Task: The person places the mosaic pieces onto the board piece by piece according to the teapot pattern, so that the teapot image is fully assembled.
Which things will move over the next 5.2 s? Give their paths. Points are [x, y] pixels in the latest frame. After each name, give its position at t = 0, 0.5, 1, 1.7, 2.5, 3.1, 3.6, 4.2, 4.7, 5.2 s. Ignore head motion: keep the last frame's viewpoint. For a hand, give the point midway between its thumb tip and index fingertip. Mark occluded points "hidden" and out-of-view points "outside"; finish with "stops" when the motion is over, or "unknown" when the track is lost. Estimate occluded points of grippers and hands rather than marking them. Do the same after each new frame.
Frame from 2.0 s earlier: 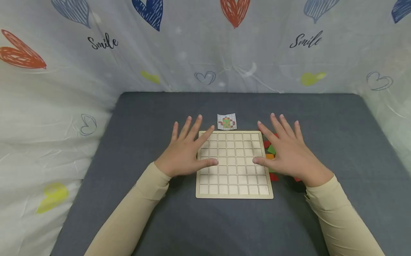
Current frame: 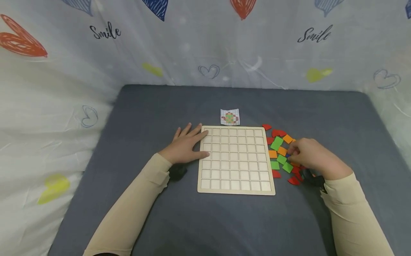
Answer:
blue semicircle tile: [289, 157] [288, 156] [270, 136] [237, 129] [232, 133] stops
right hand: [287, 159] [290, 159] [271, 139] [238, 130] [232, 132] [233, 134] [249, 124] [283, 135] [289, 139] [289, 139]

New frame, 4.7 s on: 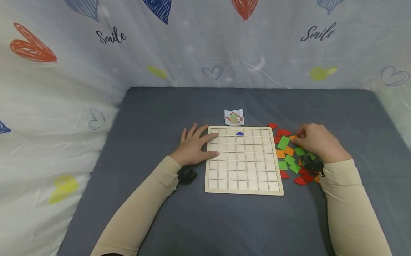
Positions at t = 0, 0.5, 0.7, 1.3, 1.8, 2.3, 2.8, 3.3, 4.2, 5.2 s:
orange square tile: [293, 138] [294, 139] [293, 137] [258, 139] [241, 139] stops
red quarter-circle tile: [272, 126] [272, 126] [272, 126] [272, 126] [272, 126] [272, 126] [272, 126] [272, 126] [272, 126] [256, 134]
right hand: [294, 139] [294, 139] [293, 136] [257, 138] [241, 138] [240, 139] [240, 139] [247, 135] [270, 126] [254, 135]

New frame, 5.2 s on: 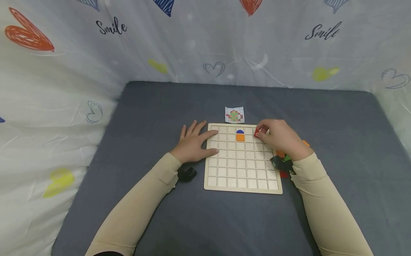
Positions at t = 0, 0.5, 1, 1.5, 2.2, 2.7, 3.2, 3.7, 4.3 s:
red quarter-circle tile: [258, 132] [249, 138] stops
red quarter-circle tile: [277, 139] [277, 139] [277, 139] [277, 139] [277, 139] [278, 137] [274, 133] [259, 130] [236, 135]
right hand: [255, 134] [247, 137] [246, 137] [253, 136] [275, 135] [275, 140] [272, 135] [255, 132] [236, 135]

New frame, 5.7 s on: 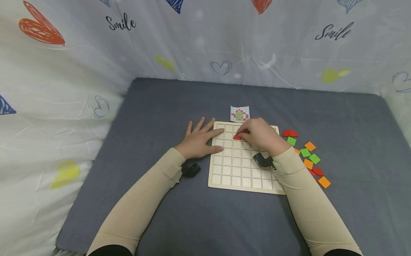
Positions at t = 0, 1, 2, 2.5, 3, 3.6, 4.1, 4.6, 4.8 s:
green square tile: [292, 141] hidden [290, 141] [290, 140] [283, 134] [258, 144] [255, 146] stops
right hand: [237, 136] [272, 136] [289, 141] [290, 140] [282, 135] [259, 143] [253, 145] [255, 145] [258, 142]

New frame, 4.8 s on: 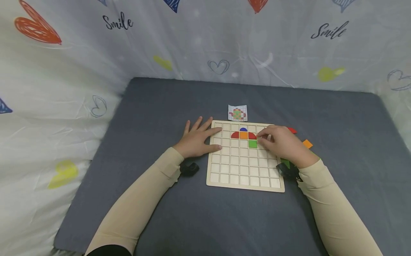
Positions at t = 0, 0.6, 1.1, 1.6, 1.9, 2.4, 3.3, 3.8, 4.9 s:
green square tile: [284, 146] [284, 146] [284, 146] [284, 146] [284, 146] [282, 142] [253, 138] [245, 142] [244, 143]
right hand: [256, 141] [256, 138] [274, 139] [282, 145] [282, 147] [280, 143] [252, 138] [244, 142] [244, 142]

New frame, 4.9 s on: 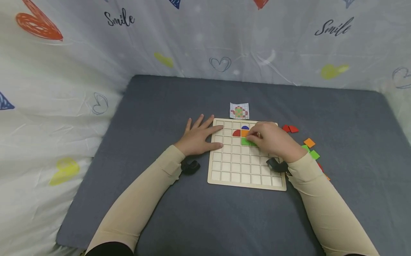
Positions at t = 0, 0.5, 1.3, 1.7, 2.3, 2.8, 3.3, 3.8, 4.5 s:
green square tile: [295, 158] [295, 158] [295, 158] [295, 159] [296, 158] [282, 151] [256, 143] [239, 141] [235, 141]
right hand: [246, 140] [268, 141] [291, 160] [293, 160] [295, 160] [279, 153] [255, 144] [239, 143] [235, 142]

